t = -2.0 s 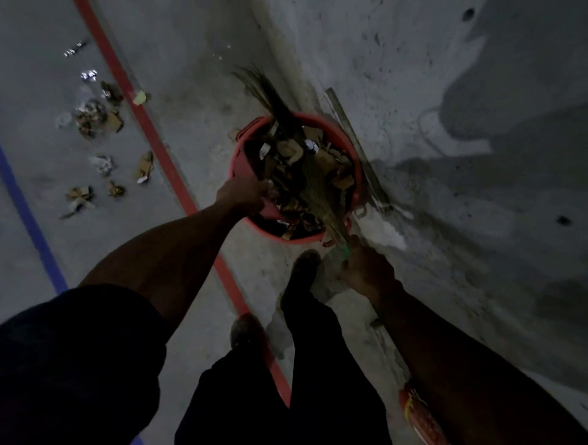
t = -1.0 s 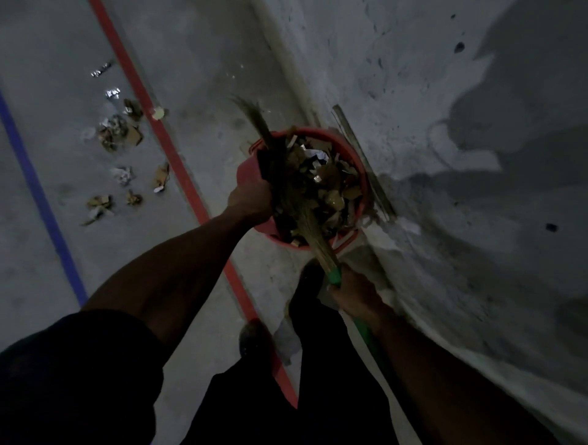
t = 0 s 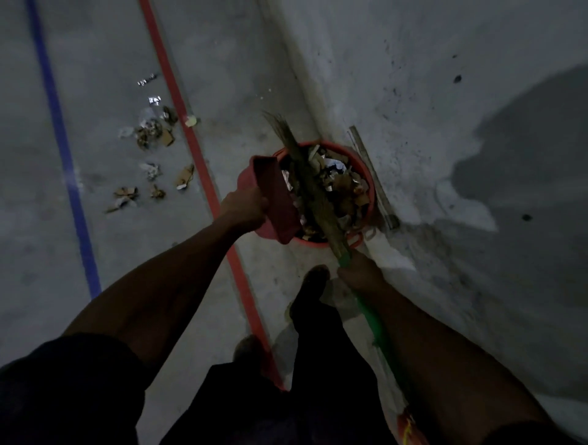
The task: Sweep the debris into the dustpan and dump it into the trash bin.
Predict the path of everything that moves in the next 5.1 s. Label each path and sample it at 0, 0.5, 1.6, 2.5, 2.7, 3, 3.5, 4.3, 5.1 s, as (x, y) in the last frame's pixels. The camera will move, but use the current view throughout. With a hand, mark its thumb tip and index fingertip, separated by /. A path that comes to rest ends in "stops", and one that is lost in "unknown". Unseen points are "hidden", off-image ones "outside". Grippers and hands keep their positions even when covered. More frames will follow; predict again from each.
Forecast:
red plastic dustpan: (273, 197) (186, 268) outside outside outside (22, 43) (135, 108) (154, 120) (115, 128)
grass broom with green handle: (336, 239) (308, 307) (40, 271) (46, 140) (61, 122) (106, 118) (202, 148) (190, 169) (156, 159)
left hand: (255, 212)/(263, 207) (164, 325)/(156, 335) outside outside outside (5, 99)/(3, 99) (116, 138)/(112, 136) (135, 147)/(130, 145) (100, 150)/(95, 149)
right hand: (339, 270)/(344, 259) (304, 339)/(306, 338) (54, 302)/(64, 292) (33, 169)/(54, 162) (48, 150)/(62, 143) (85, 133)/(103, 137) (187, 152)/(201, 156) (177, 178)/(187, 179) (150, 170)/(161, 164)

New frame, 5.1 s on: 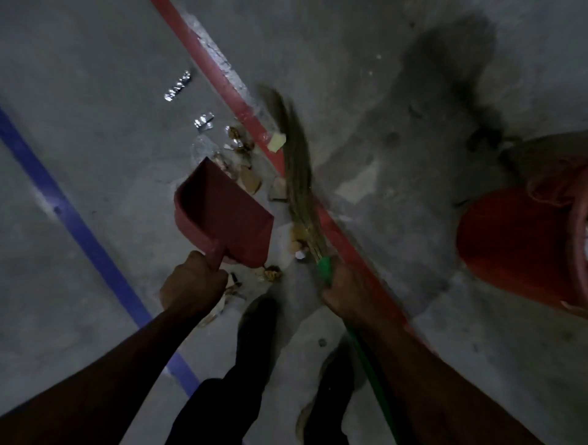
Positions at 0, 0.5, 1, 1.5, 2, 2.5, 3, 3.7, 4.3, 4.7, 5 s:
red plastic dustpan: (223, 216) (162, 284) (124, 350) (91, 360) (80, 375) (85, 389) (56, 352) (124, 227) (111, 250) (110, 280) (92, 271)
grass broom with green handle: (320, 252) (315, 244) (317, 323) (226, 344) (281, 424) (195, 386) (214, 289) (234, 110) (256, 120) (236, 169) (209, 148)
left hand: (218, 272)/(204, 271) (167, 353)/(154, 353) (138, 420)/(128, 423) (97, 419)/(84, 425) outside outside (80, 422)/(74, 430) (158, 272)/(156, 280) (154, 297)/(152, 306) (156, 320)/(154, 332) (142, 306)/(141, 318)
right hand: (326, 282)/(328, 258) (314, 274)/(318, 235) (316, 357)/(312, 345) (212, 371)/(223, 355) outside (181, 424)/(185, 409) (220, 325)/(219, 305) (248, 131)/(252, 127) (277, 139)/(266, 114) (259, 183)/(248, 171) (233, 167)/(215, 147)

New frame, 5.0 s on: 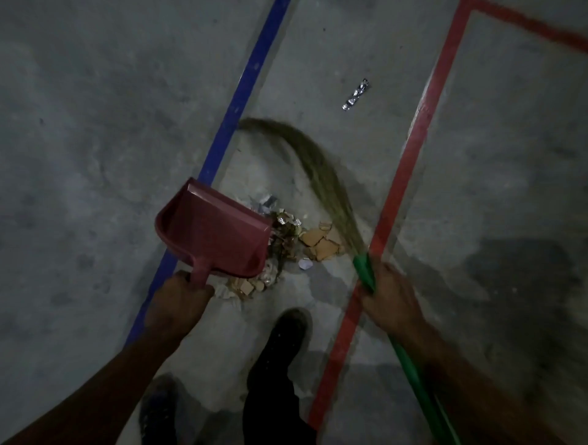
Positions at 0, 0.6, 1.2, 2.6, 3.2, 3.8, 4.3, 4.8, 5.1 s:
red plastic dustpan: (214, 230) (217, 228) (90, 320) (59, 369) (125, 340) (182, 325) (194, 314) (205, 295) (202, 296)
grass broom with green handle: (359, 251) (356, 217) (264, 380) (174, 420) (233, 381) (304, 342) (306, 340) (264, 335) (273, 342)
pile of cardboard, paper and foil scraps: (289, 240) (289, 240) (289, 240) (289, 240) (289, 240) (289, 240) (289, 240) (240, 260) (238, 260)
left hand: (210, 287)/(202, 293) (212, 279)/(206, 283) (73, 381)/(72, 371) (29, 425)/(33, 412) (93, 388)/(88, 385) (148, 362)/(144, 360) (165, 338)/(153, 341) (175, 307)/(168, 303) (174, 303)/(166, 302)
right hand: (358, 283)/(363, 254) (357, 240)/(363, 231) (256, 423)/(274, 390) outside/(171, 431) (226, 404)/(229, 387) (295, 358)/(305, 347) (295, 357)/(309, 343) (255, 354)/(273, 336) (265, 358)/(282, 341)

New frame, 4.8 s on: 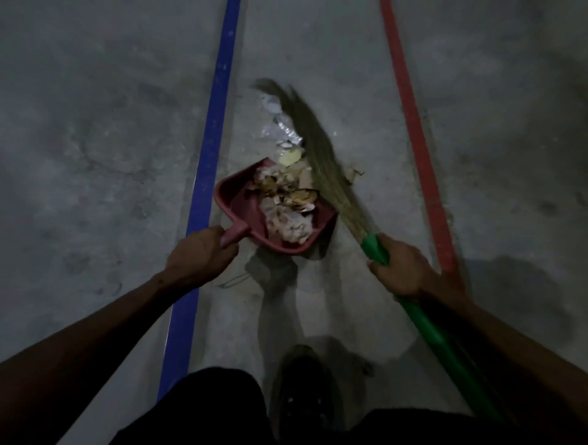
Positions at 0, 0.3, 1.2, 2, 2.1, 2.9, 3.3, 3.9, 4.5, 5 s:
red plastic dustpan: (271, 209) (269, 211) (248, 225) (246, 220) (248, 222) (153, 232) (148, 223) (146, 226) (185, 238) (161, 240)
grass broom with green handle: (366, 234) (383, 235) (348, 264) (330, 289) (347, 280) (265, 170) (263, 232) (263, 254) (314, 262) (295, 208)
pile of cardboard, paper and foil scraps: (287, 193) (278, 204) (246, 221) (248, 215) (251, 219) (142, 237) (143, 220) (141, 222) (179, 239) (152, 239)
left hand: (235, 241)/(223, 243) (232, 237)/(218, 244) (205, 253)/(197, 254) (218, 250)/(202, 252) (217, 254)/(204, 257) (119, 283)/(98, 294) (125, 262)/(108, 271) (121, 262)/(109, 266) (138, 274)/(125, 276) (120, 280)/(104, 288)
right hand: (368, 260)/(375, 235) (384, 256)/(392, 232) (352, 294)/(353, 277) (334, 319)/(337, 298) (348, 309)/(348, 284) (272, 188)/(278, 176) (275, 252)/(271, 224) (276, 276)/(270, 242) (322, 288)/(323, 258) (300, 229)/(302, 212)

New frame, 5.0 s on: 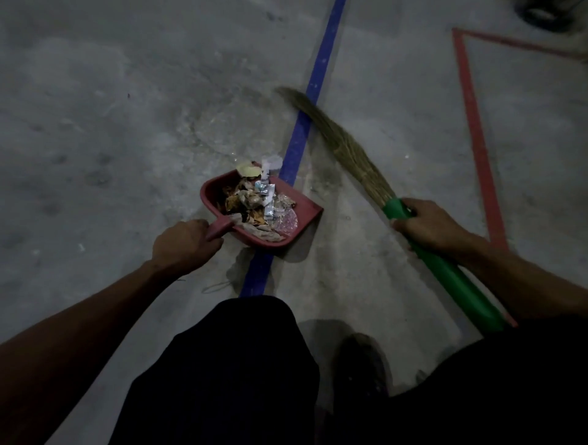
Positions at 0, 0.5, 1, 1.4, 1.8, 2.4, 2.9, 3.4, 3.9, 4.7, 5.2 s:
red plastic dustpan: (259, 208) (250, 200) (271, 211) (272, 212) (265, 213) (279, 212) (276, 209) (267, 235) (259, 237) hidden hidden
grass broom with green handle: (388, 201) (374, 235) (375, 247) (404, 238) (373, 270) (452, 216) (381, 265) (403, 271) (399, 320) hidden hidden
pile of cardboard, paper and foil scraps: (257, 204) (249, 194) (269, 206) (270, 208) (268, 209) (277, 208) (275, 210) (262, 239) (255, 243) (353, 74) hidden
left hand: (220, 234)/(205, 238) (215, 225)/(202, 229) (220, 232)/(210, 228) (223, 234)/(211, 232) (223, 233)/(212, 231) (234, 233)/(216, 230) (239, 241)/(223, 243) (217, 285)/(198, 283) (225, 292)/(211, 292) unknown
right hand: (392, 219)/(391, 207) (385, 257)/(385, 223) (382, 267)/(380, 246) (411, 260)/(415, 232) (384, 293)/(381, 264) (452, 235)/(457, 234) (392, 290)/(395, 258) (411, 299)/(413, 273) (420, 355)/(413, 305) unknown

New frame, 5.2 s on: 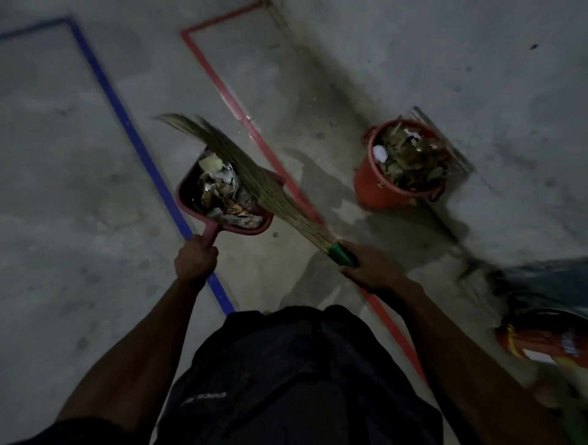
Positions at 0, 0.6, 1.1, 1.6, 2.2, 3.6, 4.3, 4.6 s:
red plastic dustpan: (225, 193) (367, 152) (426, 129) (437, 125) (438, 137) (430, 140) (431, 141) (435, 137)
grass broom with green handle: (330, 247) (466, 214) (506, 185) (496, 171) (508, 194) (506, 200) (492, 200) (501, 188)
pile of cardboard, paper and foil scraps: (223, 193) (345, 155) (403, 138) (421, 138) (438, 140) stops
left hand: (213, 249)/(207, 248) (346, 201)/(340, 198) (392, 151)/(386, 150) (427, 122)/(424, 122) (431, 138)/(423, 137) (423, 142)/(422, 140) (418, 149)/(420, 147) (426, 157)/(421, 158)
right hand: (343, 269)/(336, 242) (474, 233)/(469, 214) (510, 199)/(513, 185) (501, 183)/(500, 173) (522, 204)/(513, 193) (520, 212)/(510, 199) (507, 211)/(494, 198) (515, 200)/(503, 188)

